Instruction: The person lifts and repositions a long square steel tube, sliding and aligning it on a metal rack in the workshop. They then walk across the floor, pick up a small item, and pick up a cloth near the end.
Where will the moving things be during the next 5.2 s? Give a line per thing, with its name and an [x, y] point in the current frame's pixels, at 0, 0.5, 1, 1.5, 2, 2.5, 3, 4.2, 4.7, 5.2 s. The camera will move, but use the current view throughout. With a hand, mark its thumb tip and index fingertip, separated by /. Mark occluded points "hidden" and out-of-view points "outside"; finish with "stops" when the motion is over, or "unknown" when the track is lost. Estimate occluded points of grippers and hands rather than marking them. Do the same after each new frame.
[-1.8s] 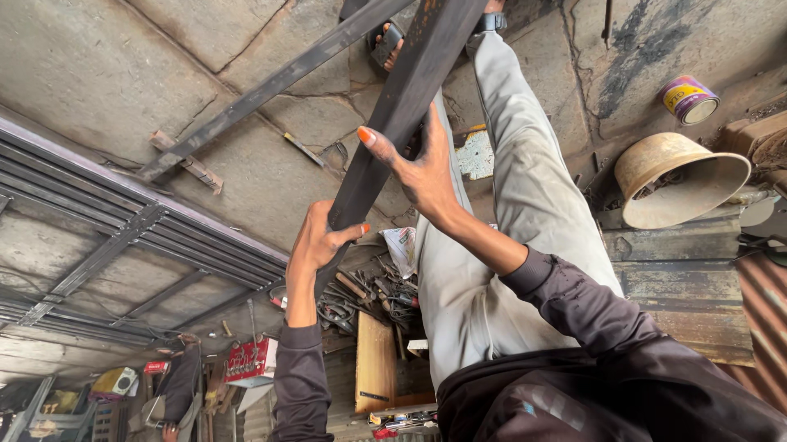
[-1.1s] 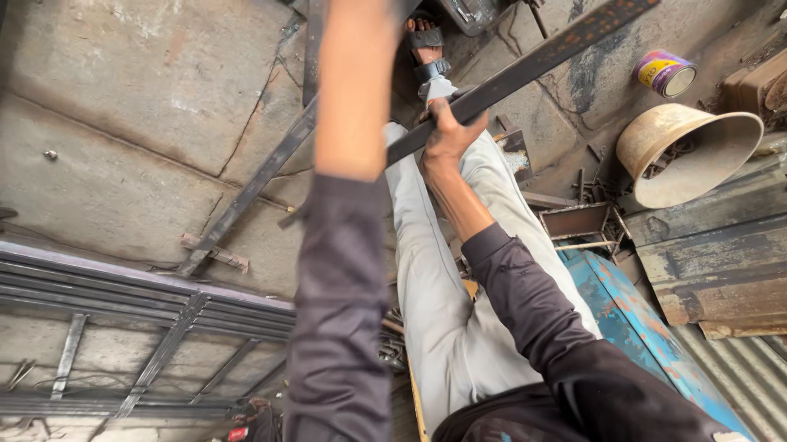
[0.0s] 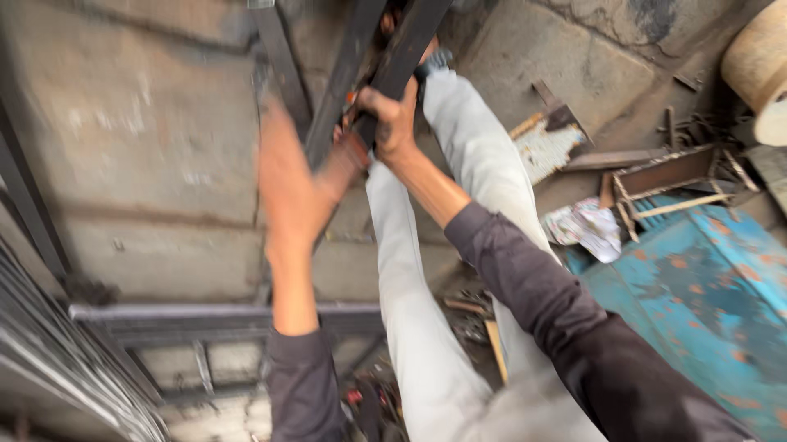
long dark square steel tube: [381, 96] [352, 97] [344, 93] [346, 95] [349, 98] [340, 100] [335, 137] [345, 66] [344, 59] [336, 81]
left hand: [364, 158]/[264, 101] [352, 150]/[328, 138] [339, 158]/[315, 148] [344, 158]/[324, 151] [338, 150]/[316, 144] [330, 150]/[306, 139] [315, 180]/[296, 141] [285, 114]/[259, 89] [328, 127]/[318, 101] [323, 134]/[312, 111]
right hand: [364, 89]/[364, 77] [350, 53]/[350, 40] [340, 51]/[343, 42] [341, 45]/[345, 41] [353, 37]/[352, 40] [353, 36]/[349, 40] [294, 145]/[316, 100] [315, 52]/[341, 31] [324, 36]/[351, 14] [342, 33]/[349, 27]

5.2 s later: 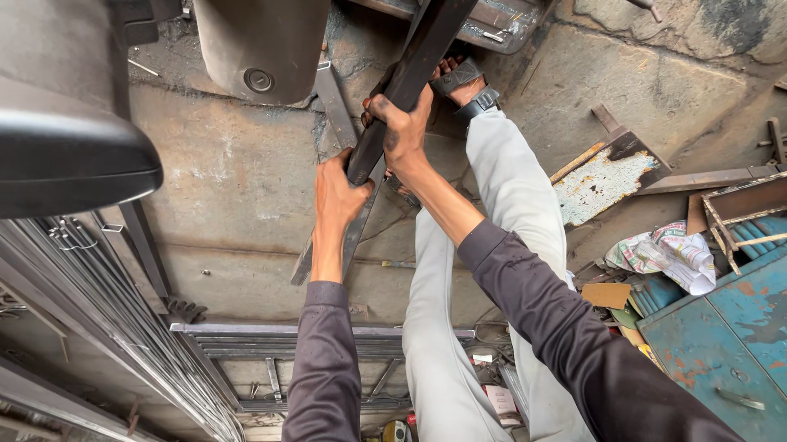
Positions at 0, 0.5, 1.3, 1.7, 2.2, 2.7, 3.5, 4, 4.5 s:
long dark square steel tube: [378, 135] [374, 138] [368, 151] [410, 279] [367, 403] [374, 402] outside outside outside
left hand: [367, 182]/[358, 160] [360, 181]/[351, 160] [359, 198]/[344, 177] [403, 311]/[391, 287] [400, 400]/[391, 395] [395, 421]/[385, 414] outside outside outside
right hand: [379, 96]/[387, 88] [388, 86]/[390, 86] [383, 92]/[384, 93] [371, 306]/[386, 276] outside outside/[303, 429] outside outside outside

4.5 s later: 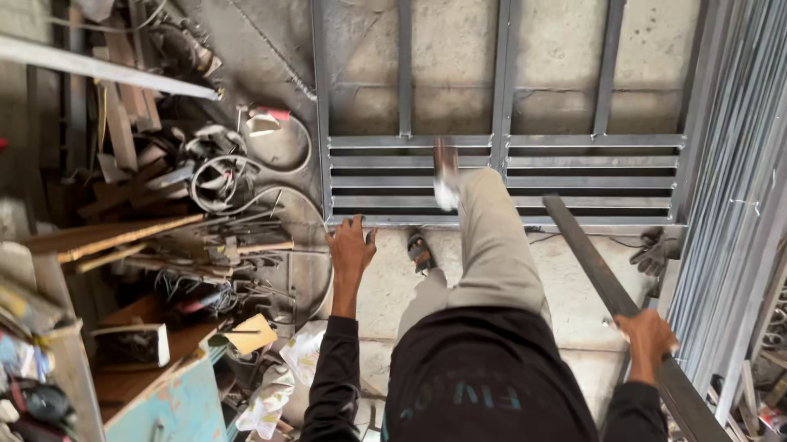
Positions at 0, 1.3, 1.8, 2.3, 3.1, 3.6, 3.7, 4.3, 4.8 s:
long dark square steel tube: [633, 322] outside outside hidden hidden hidden hidden hidden hidden
small dark metal piece: hidden outside outside outside outside outside outside [459, 22] [432, 1]
left hand: [377, 231]/[361, 216] outside outside outside outside outside outside outside/[444, 14] outside
right hand: [605, 315]/[634, 321] outside outside outside outside outside outside outside outside

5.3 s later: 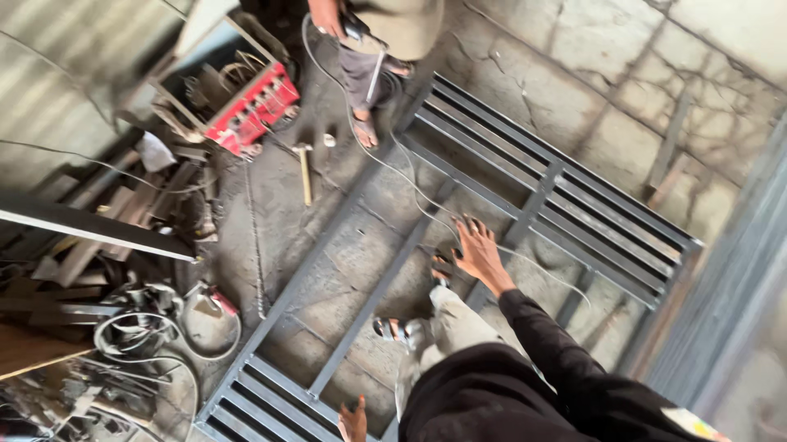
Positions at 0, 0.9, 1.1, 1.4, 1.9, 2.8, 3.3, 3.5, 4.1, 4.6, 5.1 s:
small dark metal piece: [350, 406] [352, 391] [351, 386] [356, 385] [363, 381] [353, 392] [340, 364] [353, 359] [387, 263] [445, 182] [535, 76]
left hand: [365, 382]/[337, 390] [367, 368]/[356, 377] [366, 363]/[344, 371] [367, 349]/[356, 362] [369, 363]/[357, 372] [365, 369]/[354, 377] [355, 343]/[337, 348] [369, 341]/[357, 346] [408, 254]/[394, 254] [467, 171]/[451, 172] [556, 70]/[533, 63]
right hand: [451, 250]/[456, 214] [456, 240]/[464, 206] [454, 238]/[461, 202] [459, 233]/[466, 202] [448, 235]/[440, 202] [451, 239]/[457, 206] [482, 236]/[492, 205] [491, 232]/[502, 204] [571, 229]/[594, 204] [625, 186]/[646, 172] [677, 154]/[705, 150]

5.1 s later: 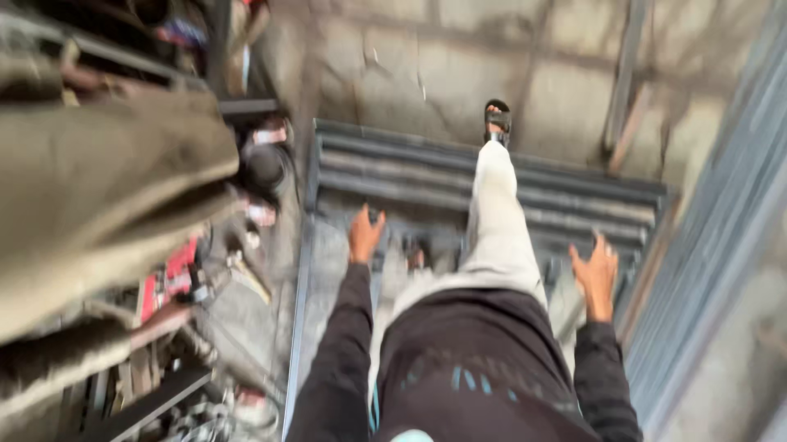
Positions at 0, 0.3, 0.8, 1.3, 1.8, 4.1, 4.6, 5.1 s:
small dark metal piece: [371, 216] [382, 199] outside outside outside hidden hidden hidden
left hand: [391, 202]/[367, 190] [400, 185]/[381, 190] outside outside outside outside outside outside
right hand: [565, 241]/[601, 221] [582, 118]/[611, 91] outside outside outside outside outside outside

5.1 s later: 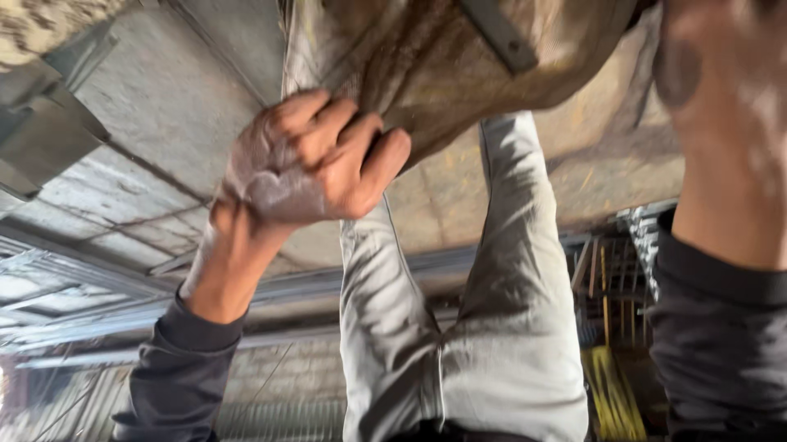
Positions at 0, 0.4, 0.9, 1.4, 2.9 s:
small black hand tool: [480, 43] [412, 84] [440, 95] [457, 102] [618, 52]
dirty beige cloth bag: [443, 61] [351, 75] [322, 106] outside hidden
left hand: [369, 136]/[360, 146] [323, 178]/[321, 154] [293, 155]/[302, 132] [264, 60]/[263, 54] [432, 148]/[433, 141]
right hand: [640, 17]/outside [411, 93]/[411, 65] [327, 157]/[318, 140] [441, 103]/[469, 56] [602, 67]/[637, 4]

